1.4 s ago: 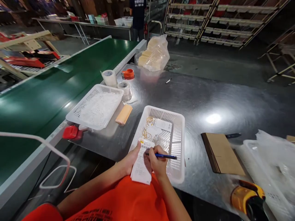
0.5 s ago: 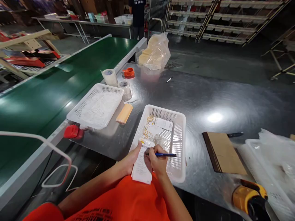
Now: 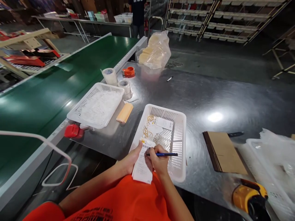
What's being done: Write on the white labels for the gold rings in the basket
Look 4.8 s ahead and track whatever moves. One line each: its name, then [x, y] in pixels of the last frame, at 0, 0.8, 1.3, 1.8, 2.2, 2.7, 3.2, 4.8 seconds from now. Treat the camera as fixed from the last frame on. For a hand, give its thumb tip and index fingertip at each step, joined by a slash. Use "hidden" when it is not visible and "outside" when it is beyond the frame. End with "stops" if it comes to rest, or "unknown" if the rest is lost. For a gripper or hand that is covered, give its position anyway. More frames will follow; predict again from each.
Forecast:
blue pen: [163, 154] [155, 134] [164, 133] [170, 148] [171, 151] [171, 150] [168, 151] [156, 154]
stack of white labels: [143, 161] [132, 152] [136, 144] [142, 149] [138, 148] [135, 148] [135, 148] [144, 146]
left hand: [143, 141]/[155, 149] [134, 142]/[139, 148] [136, 139]/[138, 144] [142, 136]/[151, 142] [142, 138]/[148, 143] [140, 138]/[144, 142] [138, 136]/[147, 142] [145, 138]/[149, 137]
right hand: [152, 147]/[157, 157] [154, 131]/[155, 132] [162, 131]/[162, 131] [165, 143]/[171, 144] [165, 145]/[172, 147] [165, 144]/[167, 144] [164, 143]/[169, 148] [155, 146]/[157, 150]

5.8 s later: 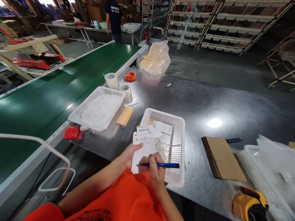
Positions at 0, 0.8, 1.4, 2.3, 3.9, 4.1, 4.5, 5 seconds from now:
left hand: [144, 144]/[150, 143] [144, 146]/[149, 144] [144, 147]/[149, 146] [144, 147]/[149, 146] [142, 142]/[151, 150] [142, 143]/[151, 149] [142, 144]/[150, 150] [141, 144]/[148, 150]
right hand: [152, 157]/[149, 164] [147, 155]/[151, 168] [147, 155]/[152, 168] [146, 156]/[152, 168] [152, 153]/[147, 162] [143, 155]/[149, 168] stops

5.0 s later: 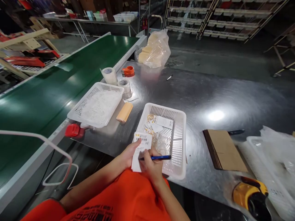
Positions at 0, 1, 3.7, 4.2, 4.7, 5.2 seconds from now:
blue pen: [156, 158] [155, 158] hidden hidden [159, 149] [171, 151]
stack of white labels: [141, 152] [141, 153] hidden hidden [137, 148] [130, 142]

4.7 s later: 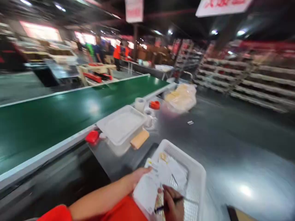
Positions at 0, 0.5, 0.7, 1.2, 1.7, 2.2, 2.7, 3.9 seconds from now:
blue pen: [168, 204] [183, 215] [177, 202] [164, 202] [172, 210] [170, 211] [167, 216] [169, 216]
stack of white labels: [147, 187] [140, 175] [146, 185] [150, 185] [148, 188] [151, 193] stops
left hand: [154, 166]/[163, 176] [147, 162]/[153, 173] [154, 177]/[155, 184] [155, 172]/[161, 180] [153, 174]/[162, 188] [155, 178]/[163, 190] [157, 179]/[165, 192] [156, 180]/[164, 190]
right hand: [162, 191]/[162, 186] [181, 207]/[179, 198] [173, 193]/[172, 188] [162, 188]/[160, 196] [169, 194]/[169, 190] [162, 196]/[157, 208] [158, 194]/[156, 211] [160, 194]/[159, 214]

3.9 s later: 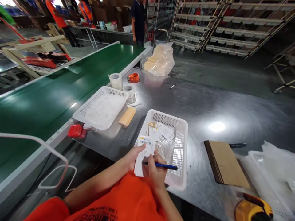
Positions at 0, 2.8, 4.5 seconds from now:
blue pen: [160, 165] [168, 152] [180, 102]
stack of white labels: [144, 156] [141, 149] [141, 151]
left hand: [147, 145]/[155, 149] [145, 136]/[150, 138] [144, 139]/[148, 145]
right hand: [150, 154]/[152, 168] [164, 146]/[165, 152] [168, 104]/[171, 109]

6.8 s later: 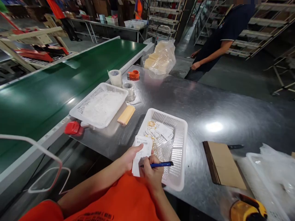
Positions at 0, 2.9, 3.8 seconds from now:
blue pen: [157, 165] [174, 137] [159, 160]
stack of white labels: [142, 155] [134, 145] hidden
left hand: [144, 144]/[152, 150] [135, 142]/[140, 143] unknown
right hand: [147, 156]/[152, 169] [174, 137]/[171, 136] [157, 156]/[152, 157]

